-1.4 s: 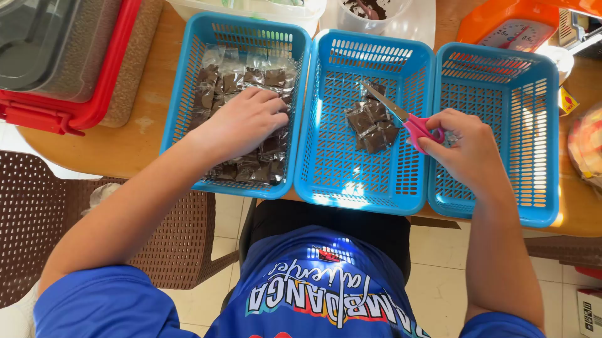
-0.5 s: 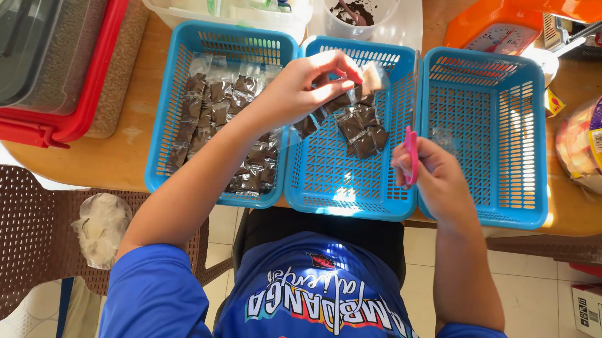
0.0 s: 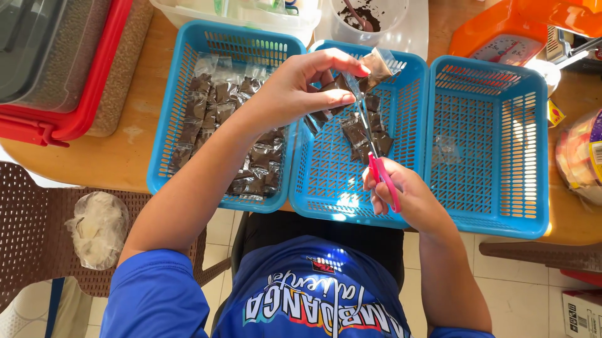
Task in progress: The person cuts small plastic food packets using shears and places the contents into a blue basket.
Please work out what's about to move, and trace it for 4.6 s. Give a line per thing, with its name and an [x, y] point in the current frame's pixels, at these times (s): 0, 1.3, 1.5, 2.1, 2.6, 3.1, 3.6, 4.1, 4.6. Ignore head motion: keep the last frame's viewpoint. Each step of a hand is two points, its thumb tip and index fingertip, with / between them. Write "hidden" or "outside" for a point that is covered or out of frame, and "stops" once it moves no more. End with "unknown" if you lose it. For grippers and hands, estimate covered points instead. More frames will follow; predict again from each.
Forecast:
pink-handled scissors: [373, 153] [371, 151] [371, 151] [371, 152] [372, 152] [392, 139] [391, 140] [398, 135] [428, 130]
strip of brown powder sachets: [340, 94] [334, 104] [334, 105] [334, 109] [335, 111] [329, 112] [354, 144] [356, 153] [368, 129]
left hand: [353, 100]/[363, 76] [349, 114]/[363, 94] [348, 114]/[362, 93] [351, 119]/[362, 98] [354, 122]/[367, 102] [353, 116]/[364, 90] [369, 141]/[386, 122] [365, 118]/[373, 121] [367, 129]/[367, 129]
right hand: [373, 184]/[367, 185] [374, 180]/[370, 186] [372, 180]/[371, 186] [370, 177]/[376, 190] [370, 176]/[376, 190] [381, 169]/[366, 171] [373, 174]/[363, 164] [385, 168]/[370, 161] [406, 156]/[388, 148]

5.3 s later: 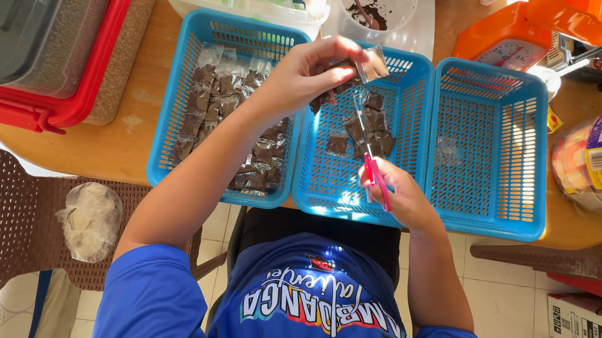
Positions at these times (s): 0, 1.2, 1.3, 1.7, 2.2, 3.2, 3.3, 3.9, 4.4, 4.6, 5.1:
pink-handled scissors: [369, 154] [379, 148] [379, 148] [378, 148] [378, 150] [383, 148] [384, 148] [403, 138] [417, 133] [400, 136] [376, 148]
strip of brown powder sachets: [346, 80] [350, 92] [350, 92] [350, 91] [350, 99] [336, 98] [336, 111] [354, 150] [363, 130] [358, 89] [355, 89]
left hand: [352, 71]/[363, 61] [360, 104]/[374, 82] [360, 105]/[375, 83] [360, 104]/[374, 78] [362, 115]/[377, 88] [353, 112]/[367, 89] [353, 120]/[367, 103] [360, 150]/[404, 108] [360, 137]/[374, 127] [356, 99]/[368, 81] [350, 102]/[370, 81]
right hand: [365, 184]/[362, 184] [379, 177]/[372, 185] [379, 176]/[373, 186] [378, 174]/[374, 186] [378, 176]/[371, 183] [381, 174]/[376, 182] [380, 173]/[377, 182] [388, 170]/[377, 155] [397, 162]/[385, 147] [386, 163]/[380, 168] [377, 179]/[366, 177]

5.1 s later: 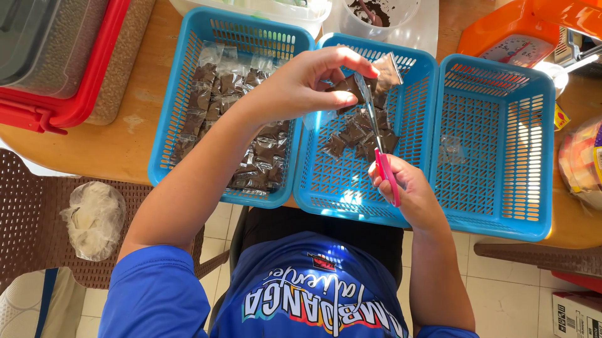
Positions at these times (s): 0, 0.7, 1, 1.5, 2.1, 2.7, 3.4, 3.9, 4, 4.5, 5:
pink-handled scissors: [379, 147] [379, 148] [379, 148] [379, 148] [383, 144] [386, 141] [400, 136] [396, 136] [397, 134] [389, 138] [365, 149]
strip of brown powder sachets: [357, 88] [357, 96] [357, 96] [358, 101] [345, 96] [356, 139] [363, 135] [367, 132] [366, 131] [369, 70] [367, 88]
left hand: [353, 101]/[373, 79] [352, 109]/[374, 87] [351, 108]/[374, 88] [354, 119]/[377, 95] [354, 104]/[373, 74] [361, 146]/[385, 112] [356, 139]/[366, 130] [354, 138]/[361, 129] [353, 140]/[357, 132] [350, 90]/[359, 73] [349, 110]/[362, 92]
right hand: [380, 179]/[369, 176] [377, 176]/[373, 183] [376, 176]/[376, 188] [378, 178]/[378, 189] [380, 172]/[379, 183] [376, 170]/[369, 169] [387, 163]/[373, 161] [382, 165]/[372, 164] [383, 164]/[373, 163] [385, 178]/[370, 171] [366, 179]/[370, 187]

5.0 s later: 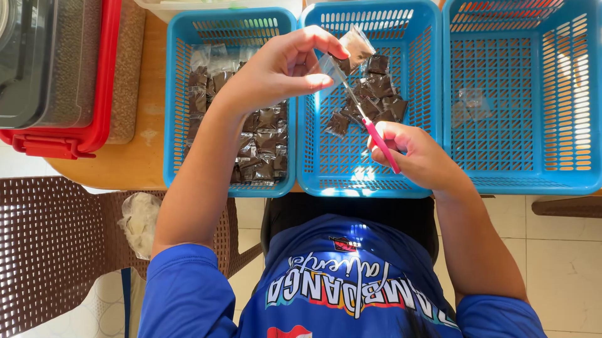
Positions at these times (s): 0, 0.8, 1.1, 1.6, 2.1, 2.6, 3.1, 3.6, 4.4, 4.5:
pink-handled scissors: [365, 119] [365, 121] [364, 122] [363, 121] [387, 103] [395, 89] [491, 71] [496, 62] [419, 72] [386, 83]
strip of brown powder sachets: [346, 54] [347, 57] [350, 57] [351, 59] [349, 61] [373, 117] [344, 91] hidden hidden hidden
left hand: [332, 82]/[342, 59] [330, 86]/[342, 61] [331, 87]/[344, 64] [333, 92]/[348, 70] [341, 88]/[349, 66] [353, 133]/[369, 118] [354, 101]/[352, 100] [396, 89]/[393, 85] [341, 96]/[339, 80] [261, 86]/[251, 81]
right hand: [370, 151]/[377, 159] [369, 152]/[381, 160] [369, 151]/[382, 161] [368, 151]/[387, 160] [389, 135]/[386, 145] [396, 120]/[393, 125] [473, 98]/[465, 102] [478, 87]/[464, 98] [420, 102]/[427, 105] [397, 112]/[413, 109]

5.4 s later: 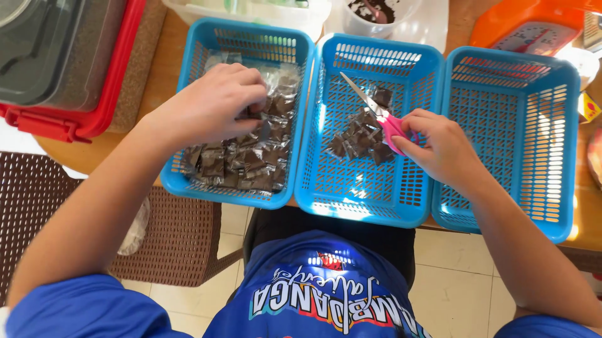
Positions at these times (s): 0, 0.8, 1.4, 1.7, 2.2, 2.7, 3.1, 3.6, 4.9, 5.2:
pink-handled scissors: [383, 116] [396, 100] [451, 47] [454, 50] [405, 81] [388, 112] [394, 108] [404, 132] [398, 130] [399, 131]
strip of brown powder sachets: [252, 115] [319, 107] [320, 100] [325, 102] [324, 91] [318, 79] [321, 83] [331, 88] [335, 101] [335, 101]
left hand: [256, 125]/[251, 112] [340, 81]/[353, 63] [338, 80]/[351, 66] [341, 83]/[355, 71] [347, 84]/[356, 70] [340, 81]/[346, 47] [345, 85]/[349, 51] [347, 95]/[358, 58] [351, 104]/[362, 72] [352, 102]/[363, 71]
right hand: [394, 140]/[399, 143] [396, 127]/[395, 135] [432, 75]/[434, 69] [430, 78]/[438, 77] [399, 113]/[408, 111] [395, 143]/[410, 140] [402, 134]/[418, 135] [411, 164]/[423, 161] [409, 154]/[414, 163] [409, 153]/[415, 164]

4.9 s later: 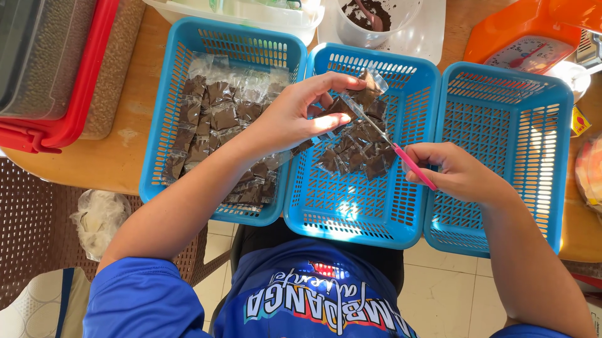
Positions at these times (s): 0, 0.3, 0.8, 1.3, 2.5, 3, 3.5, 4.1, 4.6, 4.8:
pink-handled scissors: [394, 146] [395, 147] [394, 147] [393, 146] [394, 144] [402, 131] [384, 147] [431, 129] [373, 187] [365, 179]
strip of brown powder sachets: [329, 117] [330, 117] [329, 117] [329, 124] [329, 128] [329, 132] [349, 144] [357, 145] [337, 114] [338, 114]
left hand: [347, 120]/[359, 88] [347, 119]/[360, 86] [347, 120]/[360, 86] [351, 124]/[363, 92] [351, 125]/[361, 92] [355, 136]/[366, 100] [370, 160]/[382, 126] [362, 151]/[372, 145] [351, 123]/[361, 88] [347, 128]/[360, 94]
right hand: [405, 173]/[409, 182] [405, 172]/[411, 182] [404, 172]/[408, 181] [405, 171]/[409, 181] [404, 168]/[411, 180] [406, 161]/[391, 158] [396, 174]/[382, 167] [424, 161]/[410, 149] [378, 229]/[361, 223] [367, 218]/[358, 220]

